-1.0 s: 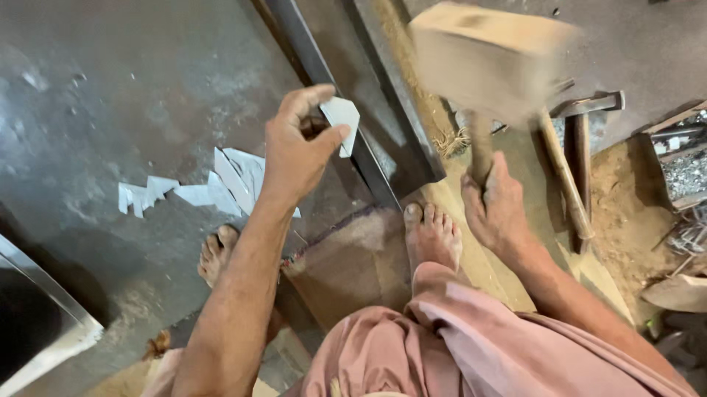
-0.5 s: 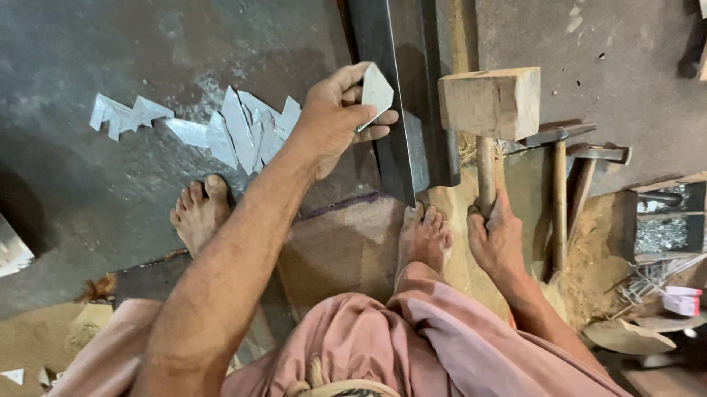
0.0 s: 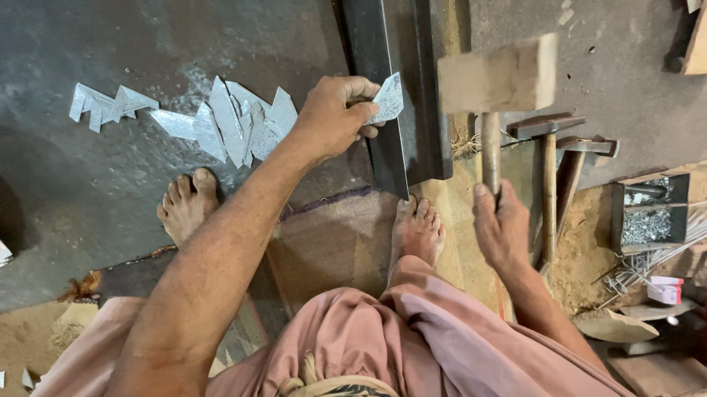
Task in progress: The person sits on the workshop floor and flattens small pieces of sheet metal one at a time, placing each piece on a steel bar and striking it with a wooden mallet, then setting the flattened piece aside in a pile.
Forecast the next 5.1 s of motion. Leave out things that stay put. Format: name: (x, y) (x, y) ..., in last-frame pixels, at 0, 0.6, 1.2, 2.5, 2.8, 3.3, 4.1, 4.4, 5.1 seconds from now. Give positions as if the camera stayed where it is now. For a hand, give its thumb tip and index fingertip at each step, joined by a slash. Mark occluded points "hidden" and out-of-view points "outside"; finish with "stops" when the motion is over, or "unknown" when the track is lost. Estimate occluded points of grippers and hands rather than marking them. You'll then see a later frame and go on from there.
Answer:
wooden mallet: (494, 99) (637, 86) (586, 125) (471, 98) (457, 104) (512, 115) (558, 107) (496, 105) (429, 141)
small sheet metal piece: (387, 100) (390, 103) (391, 100) (386, 105) (385, 108) (400, 101) (432, 97) (430, 98) (143, 91)
left hand: (375, 106)/(383, 100) (378, 107)/(385, 96) (373, 106)/(380, 97) (367, 112)/(369, 109) (368, 112)/(369, 109) (367, 125)/(369, 89) (386, 91)/(390, 73) (384, 89)/(390, 72) (123, 91)/(122, 72)
right hand: (484, 188)/(484, 201) (550, 199)/(529, 212) (520, 196)/(496, 199) (482, 174)/(461, 201) (477, 170)/(457, 196) (482, 184)/(466, 205) (499, 197)/(490, 200) (476, 198)/(483, 203) (437, 213)/(452, 206)

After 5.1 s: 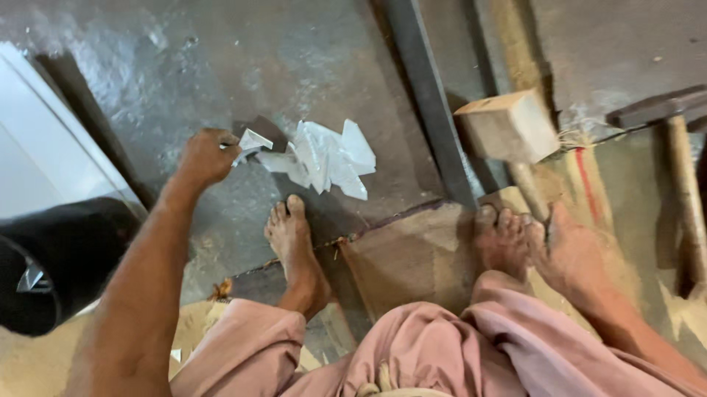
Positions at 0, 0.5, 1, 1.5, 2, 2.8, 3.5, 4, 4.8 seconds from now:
wooden mallet: (514, 146) (532, 138) (532, 132) (541, 109) (549, 72) (564, 54) (537, 81) (579, 99) (614, 57)
small sheet metal piece: (310, 154) (317, 155) (411, 93) (428, 83) (431, 80) (428, 79) (428, 78) (417, 60) (487, 75)
left hand: (242, 143)/(240, 129) (290, 170)/(300, 162) (399, 98)/(406, 98) (416, 79)/(427, 83) (420, 77)/(429, 83) (419, 78)/(426, 85) (420, 78)/(422, 86) (410, 66)/(421, 61) (467, 65)/(466, 59)
right hand: (531, 224)/(552, 215) (536, 219)/(557, 216) (542, 217)/(552, 214) (547, 208)/(554, 213) (569, 179)/(570, 180) (565, 170)/(559, 187) (566, 169)/(545, 182) (563, 185)/(556, 217) (562, 180)/(565, 182)

